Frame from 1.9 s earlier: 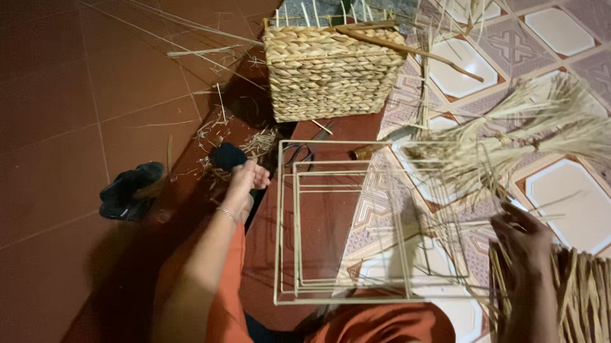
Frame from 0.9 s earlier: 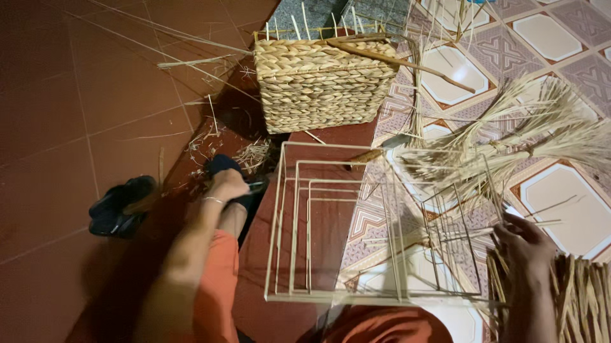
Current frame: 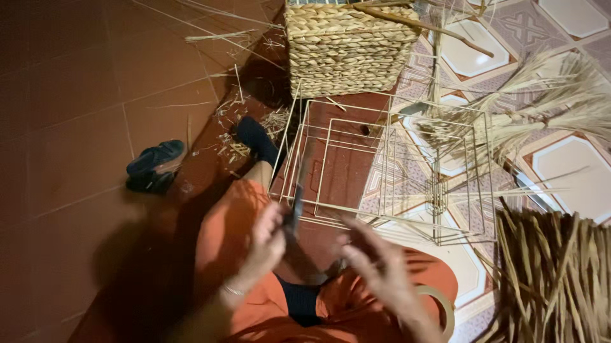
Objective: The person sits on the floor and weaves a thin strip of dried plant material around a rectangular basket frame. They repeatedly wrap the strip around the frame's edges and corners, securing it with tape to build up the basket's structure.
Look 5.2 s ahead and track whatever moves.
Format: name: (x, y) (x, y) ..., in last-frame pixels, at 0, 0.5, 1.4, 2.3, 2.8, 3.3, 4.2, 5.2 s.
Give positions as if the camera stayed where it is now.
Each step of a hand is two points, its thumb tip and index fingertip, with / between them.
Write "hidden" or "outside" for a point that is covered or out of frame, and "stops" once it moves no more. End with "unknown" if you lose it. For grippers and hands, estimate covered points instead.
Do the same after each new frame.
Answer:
large rectangular wire basket frame: (384, 164) (384, 164) (384, 164) (384, 164) (388, 169) (405, 153) (562, 170) outside
black scissors: (298, 198) (457, 243) (483, 294) (492, 286) (499, 278) (517, 273) outside outside
left hand: (288, 226)/(293, 219) (402, 269)/(412, 255) (451, 211)/(446, 209) (429, 232)/(437, 222) (290, 160)/(286, 150) (284, 151)/(286, 139) (395, 114)/(406, 87) outside
right hand: (348, 246)/(349, 218) (412, 258)/(428, 229) (460, 313)/(488, 301) (472, 300)/(494, 288) (480, 296)/(504, 291) (496, 293)/(518, 284) outside outside

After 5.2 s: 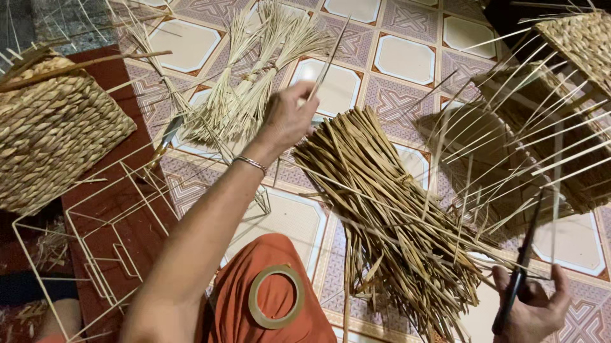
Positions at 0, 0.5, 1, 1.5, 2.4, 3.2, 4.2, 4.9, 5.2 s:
large rectangular wire basket frame: (430, 171) (423, 172) (423, 169) (375, 157) stops
medium rectangular wire basket frame: (134, 243) (134, 243) (134, 243) (134, 243) (150, 225) (32, 251) outside (273, 57) (248, 63)
small rectangular wire basket frame: (158, 238) (158, 238) (158, 238) (158, 238) (158, 238) (158, 238) (158, 238) (163, 214) (161, 212)
black scissors: (522, 259) (493, 252) (412, 292) (367, 256) (341, 268) (341, 262) stops
left hand: (315, 98)/(318, 93) (311, 138)/(313, 133) (306, 148)/(297, 124) (93, 271)/(70, 260) (81, 306)/(91, 296) outside (121, 284)/(112, 276) (122, 283)/(141, 277) (120, 282)/(140, 277)
right hand: (498, 274)/(543, 276) (480, 267)/(559, 258) (412, 298)/(437, 270) (370, 276)/(377, 254) (345, 272)/(347, 261) (259, 193)/(262, 164) (309, 29)/(307, 36) (316, 51)/(320, 61) (288, 48)/(302, 42)

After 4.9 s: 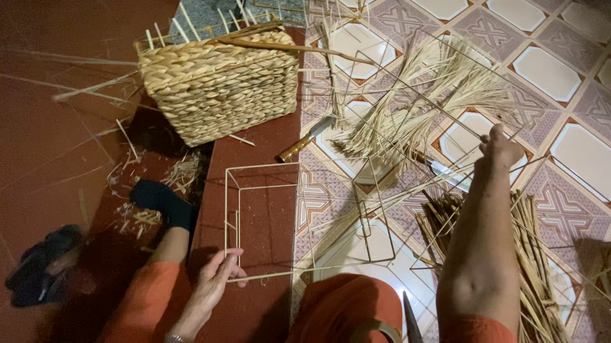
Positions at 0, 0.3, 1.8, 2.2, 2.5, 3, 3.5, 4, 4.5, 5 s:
medium rectangular wire basket frame: (449, 107) (435, 107) (474, 135) stops
roll of yellowish tape: (374, 336) (374, 336) (323, 335) (313, 321) (311, 319) (312, 321) (322, 328) (332, 298) (347, 266) (344, 269)
left hand: (231, 254)/(242, 253) (231, 253)/(243, 254) outside/(305, 330) outside outside outside outside/(301, 340) (318, 319)/(322, 308) (348, 267)/(348, 266) (345, 271)/(345, 268)
right hand: (501, 122)/(499, 133) (493, 115)/(509, 114) (340, 316)/(348, 300) (354, 318)/(343, 302) (365, 324)/(349, 315) (361, 328)/(359, 324) (359, 313)/(358, 311) (367, 281)/(366, 281) (383, 245)/(380, 246) (382, 244)/(382, 247)

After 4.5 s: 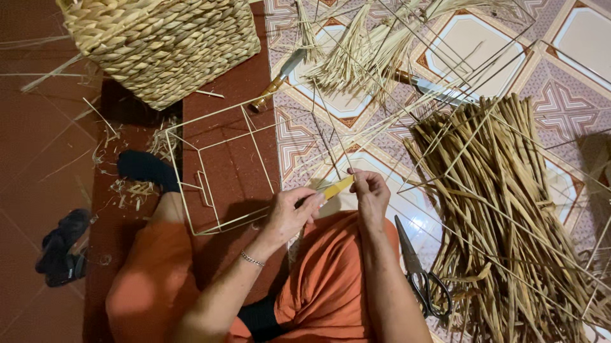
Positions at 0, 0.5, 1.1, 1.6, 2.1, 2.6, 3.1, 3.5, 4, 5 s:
small rectangular wire basket frame: (260, 160) (262, 160) (258, 161) (255, 162) (254, 161) (253, 163) (239, 167) (239, 163) stops
roll of yellowish tape: (320, 197) (317, 200) (281, 221) (231, 244) (235, 256) (188, 268) (170, 251) (171, 252) hidden hidden
left hand: (320, 198)/(322, 197) (317, 202)/(319, 200) (292, 221)/(294, 219) (239, 239)/(245, 239) (238, 260)/(239, 254) (197, 265)/(199, 265) (191, 239)/(179, 244) (188, 242)/(180, 251) (184, 245)/(190, 235) (205, 247)/(206, 244)
right hand: (359, 174)/(358, 176) (357, 173)/(359, 176) (355, 174)/(364, 177) (358, 175)/(366, 178) (358, 177)/(369, 180) (361, 177)/(374, 181) (364, 174)/(374, 180) (363, 174)/(375, 182) (358, 176)/(369, 181) (321, 178)/(324, 182)

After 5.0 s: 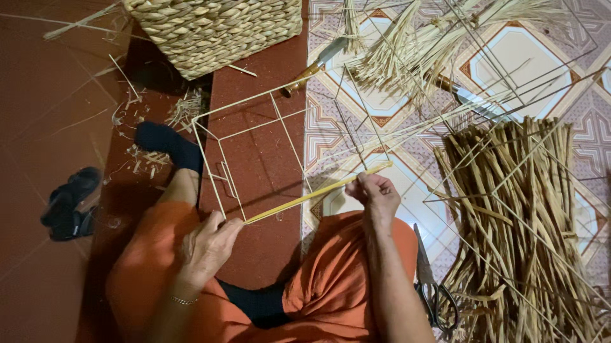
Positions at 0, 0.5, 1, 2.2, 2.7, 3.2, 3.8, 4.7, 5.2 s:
small rectangular wire basket frame: (288, 141) (288, 141) (287, 140) (289, 141) (293, 139) (293, 139) (286, 136) (283, 147) (242, 156)
roll of yellowish tape: hidden hidden hidden hidden (231, 235) (241, 229) (244, 248) (249, 276) (261, 283)
left hand: (238, 225)/(239, 222) (237, 227)/(242, 217) (237, 227)/(235, 217) (244, 228)/(243, 224) (249, 230)/(244, 227) (248, 224)/(246, 220) (252, 229)/(250, 227) (255, 248)/(257, 239) (263, 256)/(262, 255)
right hand: (364, 173)/(365, 178) (368, 171)/(372, 161) (367, 168)/(369, 166) (336, 184)/(340, 170) (330, 185)/(332, 180) (330, 188)/(329, 192) (315, 188)/(306, 187) (290, 216)/(287, 219) (275, 210)/(275, 214)

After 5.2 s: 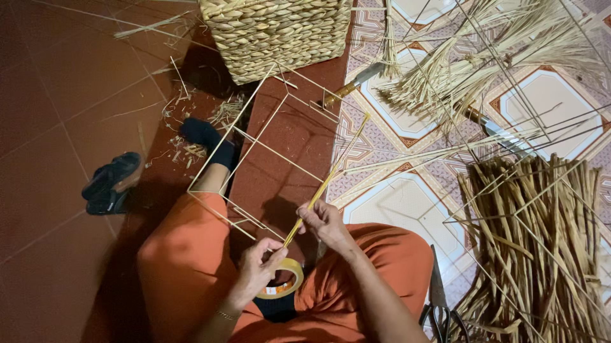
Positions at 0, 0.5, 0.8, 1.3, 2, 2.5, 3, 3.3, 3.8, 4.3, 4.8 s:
small rectangular wire basket frame: (279, 157) (286, 152) (284, 153) (286, 144) (293, 141) (293, 143) (294, 143) (295, 143) (295, 146) (292, 146) (302, 146)
roll of yellowish tape: (280, 277) (294, 267) (297, 269) (315, 257) (321, 251) stops
thin dried plant strip: hidden (428, 157) (423, 162) (457, 168) (338, 176) (339, 171) (340, 170) (341, 168) (343, 168) (341, 172) (349, 161)
left hand: (285, 252)/(283, 251) (296, 237)/(293, 235) (299, 240)/(298, 239) (315, 228)/(316, 227) (323, 224)/(324, 213) (326, 231)/(325, 215) (322, 228)/(323, 221) (323, 227)/(323, 224) (324, 227)/(321, 223) (321, 229)/(318, 229) (326, 221)/(323, 215)
right hand: (302, 209)/(301, 214) (359, 184)/(353, 173) (369, 181)/(360, 170) (412, 191)/(415, 185) (337, 188)/(335, 191) (341, 175)/(336, 174) (345, 161)/(340, 171) (348, 151)/(349, 158) (360, 115)/(358, 124) (342, 155)/(344, 162) (331, 197)/(324, 204)

